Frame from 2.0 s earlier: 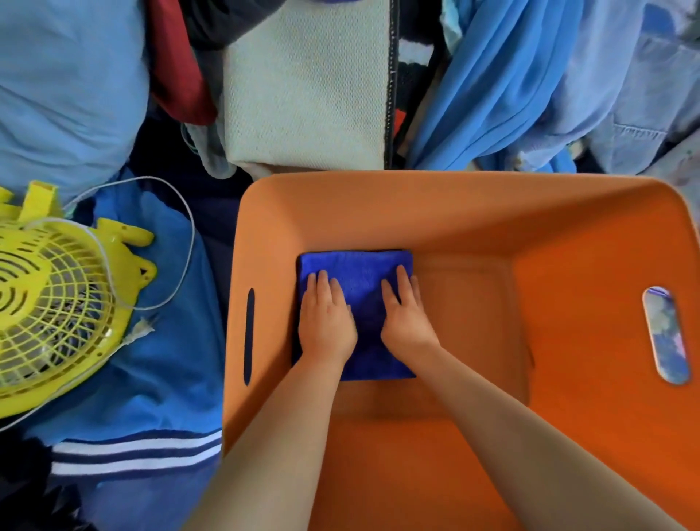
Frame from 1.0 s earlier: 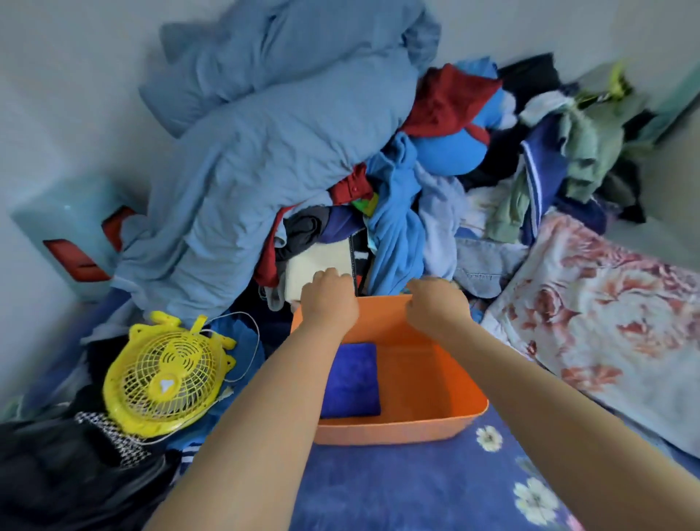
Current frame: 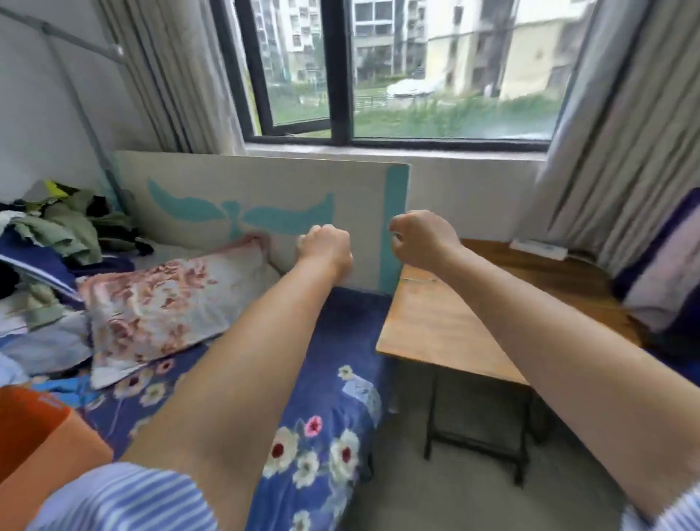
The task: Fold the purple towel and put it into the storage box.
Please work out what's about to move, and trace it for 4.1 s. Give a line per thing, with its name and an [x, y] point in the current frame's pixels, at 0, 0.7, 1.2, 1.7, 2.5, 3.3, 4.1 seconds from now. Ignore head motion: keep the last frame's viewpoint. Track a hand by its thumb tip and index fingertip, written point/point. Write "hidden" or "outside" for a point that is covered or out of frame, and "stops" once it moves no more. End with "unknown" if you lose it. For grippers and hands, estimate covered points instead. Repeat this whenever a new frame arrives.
purple towel: hidden outside outside outside outside outside [542, 299]
left hand: [339, 247]/[335, 241] outside outside outside outside outside [524, 234]/[527, 240]
right hand: [396, 231]/[389, 227] outside outside outside outside outside [601, 252]/[595, 250]

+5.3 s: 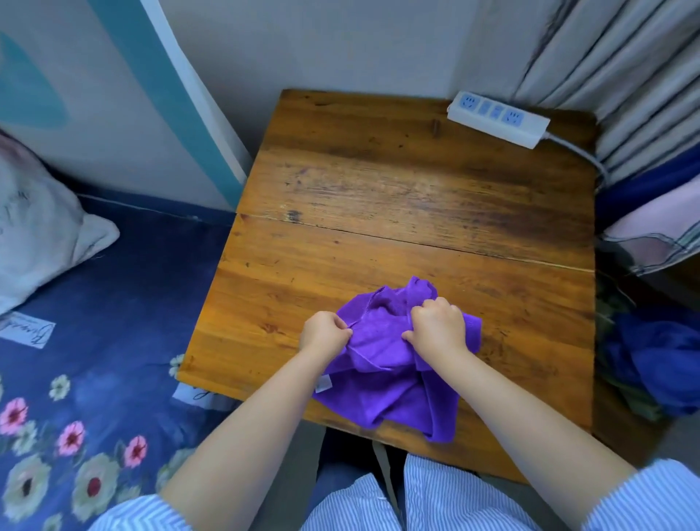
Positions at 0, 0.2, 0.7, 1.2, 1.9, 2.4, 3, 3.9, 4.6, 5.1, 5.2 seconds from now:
purple towel: [389, 361] [391, 362] [376, 328] [378, 30] [359, 259] [352, 310] [362, 292] [346, 295] [345, 289] [342, 296] [342, 296]
left hand: [346, 328]/[348, 333] [349, 326]/[351, 330] [287, 229]/[289, 223] outside [250, 300]/[247, 310] [259, 331]/[261, 328] [321, 198]/[328, 193] [263, 215]/[263, 223] [280, 221]/[271, 215] [272, 221]/[260, 221] [272, 218]/[260, 219]
right hand: [406, 325]/[418, 315] [423, 317]/[426, 316] [545, 230]/[538, 227] outside [449, 320]/[443, 303] [439, 364]/[436, 374] [447, 225]/[446, 212] [422, 207]/[418, 211] [417, 214]/[416, 220] [428, 214]/[425, 213] [430, 213]/[427, 213]

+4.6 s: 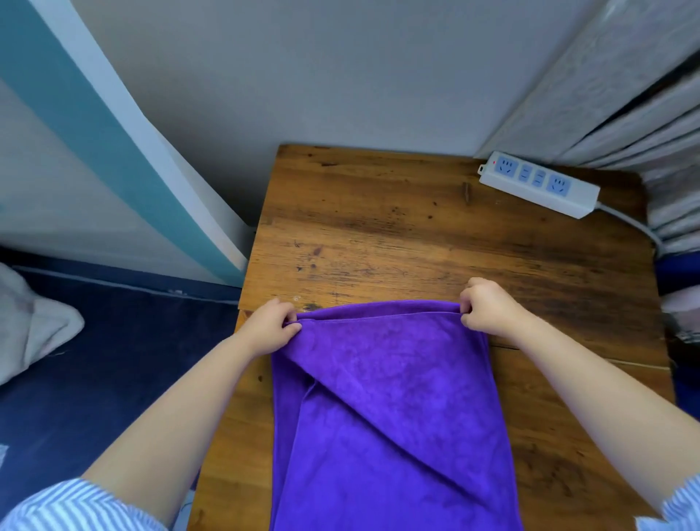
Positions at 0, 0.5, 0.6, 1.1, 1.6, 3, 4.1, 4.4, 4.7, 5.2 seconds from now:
purple towel: [390, 416] [394, 435] [394, 436] [399, 461] [429, 398] [425, 208] [401, 381] stops
left hand: [297, 325]/[290, 328] [292, 334]/[280, 344] [292, 333]/[280, 344] [276, 351]/[272, 351] [189, 264]/[215, 241] [192, 209]/[210, 199] [290, 483]/[287, 475] [345, 370]/[340, 359] [360, 312]/[354, 283] [343, 288]/[338, 263]
right hand: [466, 312]/[463, 316] [485, 319]/[488, 327] [489, 320]/[491, 327] [517, 341]/[523, 348] outside [699, 241]/[677, 221] [498, 508]/[499, 494] [465, 394]/[464, 382] [414, 311]/[409, 281] [463, 290]/[466, 264]

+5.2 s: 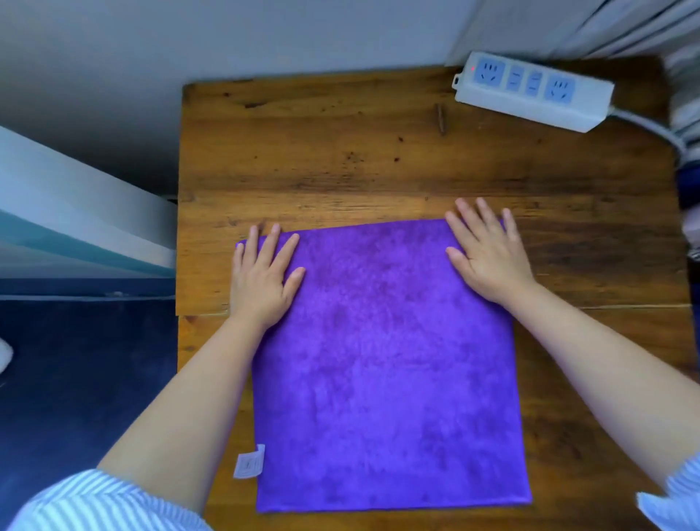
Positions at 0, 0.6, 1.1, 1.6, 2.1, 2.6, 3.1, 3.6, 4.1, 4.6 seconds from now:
purple towel: [386, 367] [388, 368] [389, 427] [392, 499] [388, 459] [388, 436] stops
left hand: [299, 269]/[290, 237] [260, 252]/[266, 226] [231, 323]/[218, 319] [225, 512]/[231, 501] outside [269, 502]/[280, 478] [324, 453]/[327, 427] [323, 403]/[305, 366] [325, 473]/[293, 431] [364, 472]/[349, 430]
right hand: [445, 249]/[447, 213] [486, 226]/[464, 202] [551, 294]/[540, 295] [582, 507]/[566, 489] [556, 515]/[548, 528] outside/[529, 530] [455, 471]/[442, 441] [419, 397]/[422, 357] [447, 478]/[466, 429] [499, 503]/[538, 483]

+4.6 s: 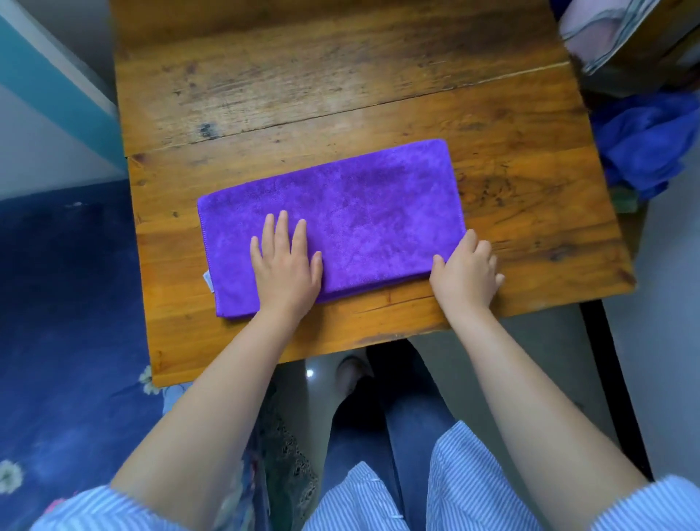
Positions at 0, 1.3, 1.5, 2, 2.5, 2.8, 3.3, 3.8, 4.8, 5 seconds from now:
purple towel: [334, 228] [441, 180] [443, 194] [442, 208] [434, 213] [430, 240] [430, 240] [429, 237] [132, 276] outside
left hand: [315, 252]/[296, 220] [421, 34]/[431, 15] [413, 84]/[418, 73] [368, 236]/[381, 223] [368, 250]/[381, 240] [409, 212]/[419, 206] [421, 175]/[403, 144] [411, 163]/[420, 131] outside outside
right hand: [440, 256]/[471, 234] [556, 25]/[542, 19] [557, 88]/[548, 80] [540, 252]/[528, 243] [525, 275]/[506, 266] [514, 221]/[499, 201] [477, 172]/[488, 141] [473, 164]/[477, 142] [117, 248]/[81, 229] outside

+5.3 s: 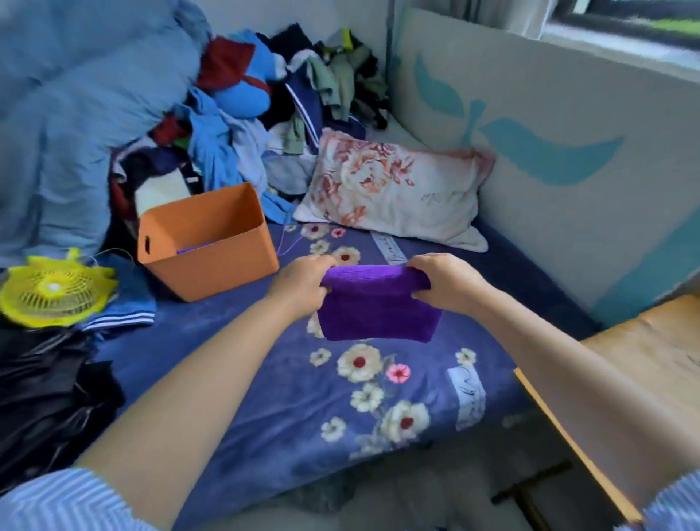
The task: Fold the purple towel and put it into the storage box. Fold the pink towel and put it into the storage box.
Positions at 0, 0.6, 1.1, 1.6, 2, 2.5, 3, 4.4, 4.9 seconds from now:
purple towel: [377, 302] [238, 230] [202, 183] [221, 217] [244, 245] [242, 245] [244, 243] [244, 243] hidden
left hand: [327, 284]/[335, 265] [184, 219]/[188, 207] [165, 175]/[163, 163] [194, 211]/[188, 213] [221, 241]/[218, 246] [229, 241]/[220, 238] [241, 249]/[234, 240] [157, 119]/[168, 115] [241, 165]/[264, 160]
right hand: [410, 292]/[404, 269] [260, 207]/[255, 191] [225, 165]/[221, 154] [235, 199]/[239, 194] [255, 223]/[258, 227] [256, 233]/[257, 231] [254, 245]/[262, 233] [220, 96]/[218, 95] [310, 158]/[315, 144]

